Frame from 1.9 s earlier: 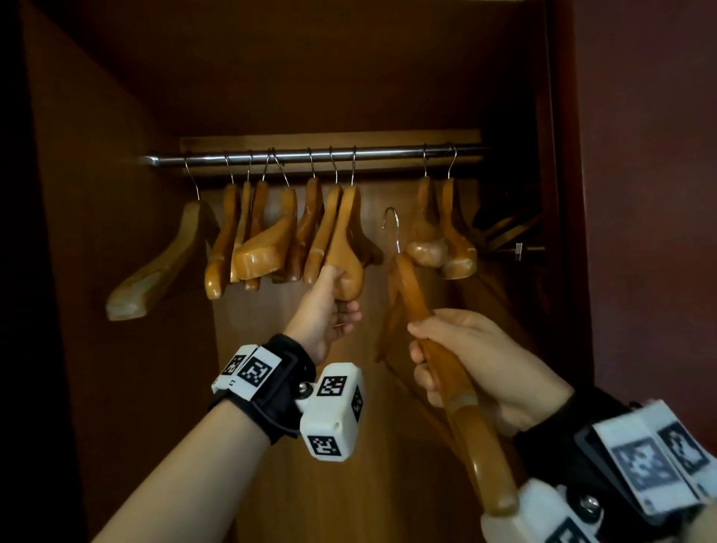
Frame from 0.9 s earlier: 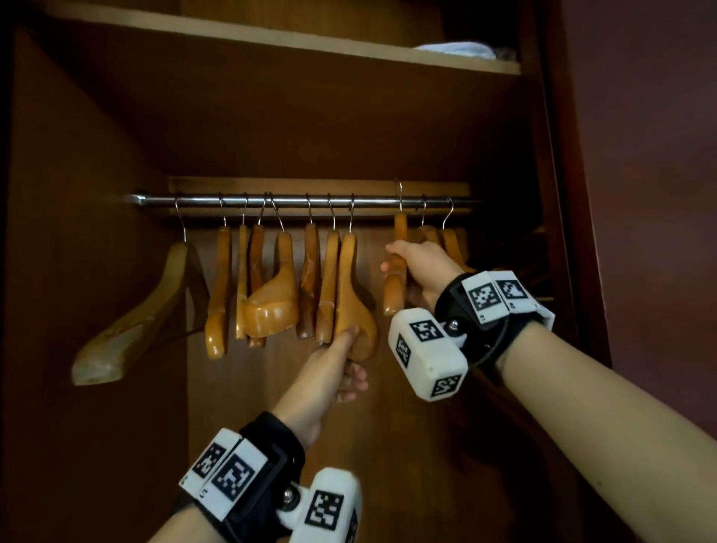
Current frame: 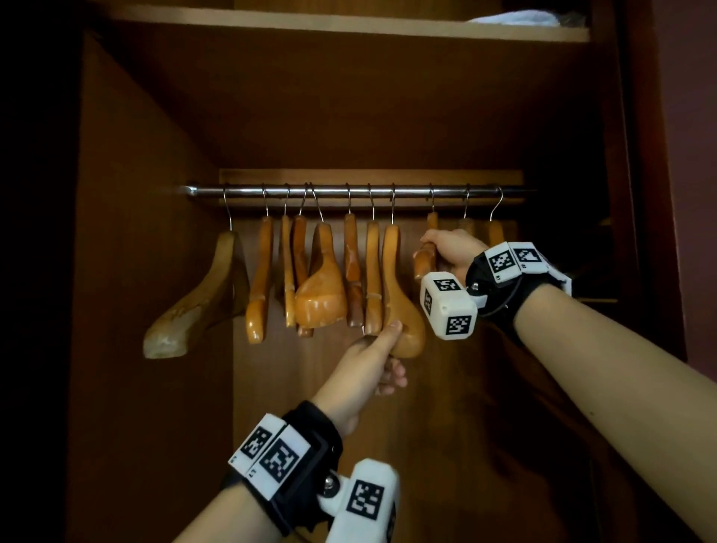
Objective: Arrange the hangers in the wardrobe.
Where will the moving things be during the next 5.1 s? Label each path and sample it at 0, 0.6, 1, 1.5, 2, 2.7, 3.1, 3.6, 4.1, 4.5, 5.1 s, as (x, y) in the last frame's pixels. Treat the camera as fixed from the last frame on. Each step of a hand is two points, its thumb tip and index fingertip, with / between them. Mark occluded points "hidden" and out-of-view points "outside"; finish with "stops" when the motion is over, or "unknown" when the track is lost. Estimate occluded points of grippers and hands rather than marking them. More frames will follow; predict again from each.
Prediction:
slim wooden hanger with crossbar: (428, 246) (448, 258) (457, 259) (449, 254) (449, 254) (449, 254) (449, 254) (449, 254) (449, 254) (449, 254) (444, 246)
wide rounded honey-colored hanger: (398, 294) (399, 294) (409, 294) (421, 284) stops
slim orange wooden hanger: (260, 282) (260, 282) (260, 282) (260, 282) (263, 273) (222, 267) (230, 265) (251, 259) (236, 264) (233, 263) (240, 273)
wide square-ended wooden hanger: (323, 283) (323, 283) (323, 283) (323, 283) (333, 259) (320, 263) (320, 263) (327, 258) (332, 255) (340, 258) (345, 259)
left hand: (396, 319)/(408, 346) (393, 321)/(408, 344) (411, 331)/(420, 352) (350, 325)/(361, 340) (285, 325)/(254, 300) (221, 307)/(218, 311) (251, 323)/(216, 267) (316, 310)/(310, 289) (296, 320)/(273, 310) (290, 316)/(266, 309) (365, 293)/(363, 270)
right hand: (424, 240)/(423, 246) (414, 263)/(430, 265) (424, 275)/(434, 256) (377, 282)/(387, 261) (318, 322)/(334, 277) (304, 316)/(325, 275) (307, 312)/(325, 278) (325, 302)/(328, 267) (324, 291)/(330, 265) (324, 303)/(336, 275) (428, 283)/(443, 259)

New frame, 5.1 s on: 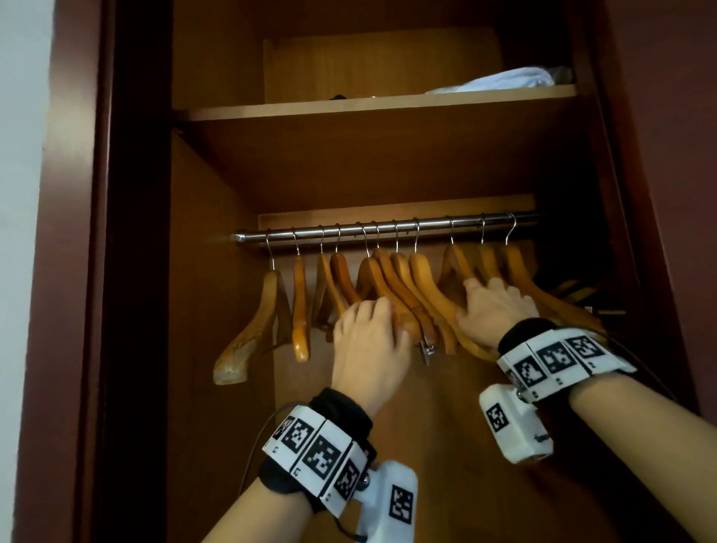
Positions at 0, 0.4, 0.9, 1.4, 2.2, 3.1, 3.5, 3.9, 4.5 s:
slim wooden hanger with crossbar: (466, 275) (479, 282) (473, 278) (463, 278) (465, 285) stops
wide rounded tan hanger: (490, 263) (490, 263) (490, 263) (490, 263) (530, 294) (506, 286) (494, 290) (490, 305) (490, 305)
wide rounded amber hanger: (540, 294) (540, 294) (540, 294) (540, 294) (540, 294) (540, 294) (540, 294) (557, 291) (553, 293)
left hand: (402, 320)/(398, 300) (455, 327)/(451, 315) (450, 333)/(438, 323) (451, 334)/(441, 321) (448, 328)/(438, 314) (446, 327)/(435, 314) (443, 325)/(432, 315) (443, 326)/(431, 313) (436, 326)/(427, 312)
right hand: (454, 308)/(466, 285) (490, 310)/(504, 296) (483, 311)/(490, 309) (472, 305)/(481, 305) (517, 297)/(532, 301) (495, 323)/(503, 308) (494, 327)/(500, 308) (539, 308)/(553, 284) (538, 321)/(550, 304)

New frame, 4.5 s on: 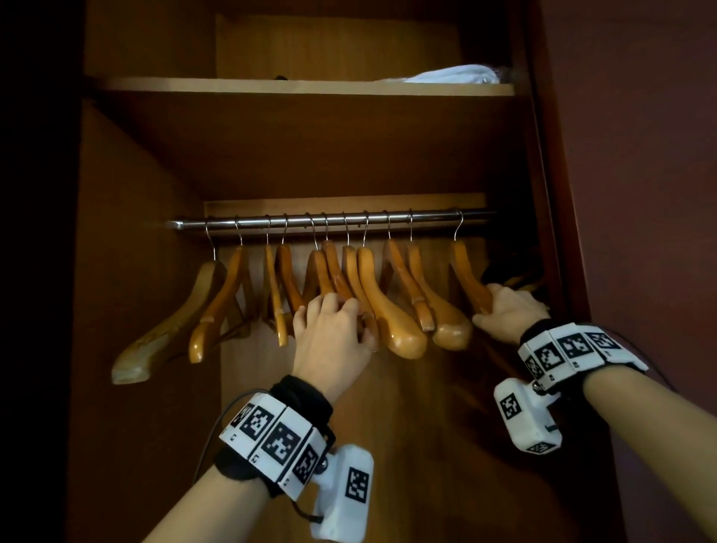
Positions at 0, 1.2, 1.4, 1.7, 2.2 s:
wide rounded amber hanger: (476, 289) (440, 286) (445, 284) (440, 289) (420, 317)
left hand: (370, 321)/(363, 307) (354, 321)/(353, 304) stops
right hand: (473, 316)/(486, 300) (454, 313)/(462, 296) (457, 314)/(468, 293) (455, 316)/(465, 292) (445, 303)/(458, 287)

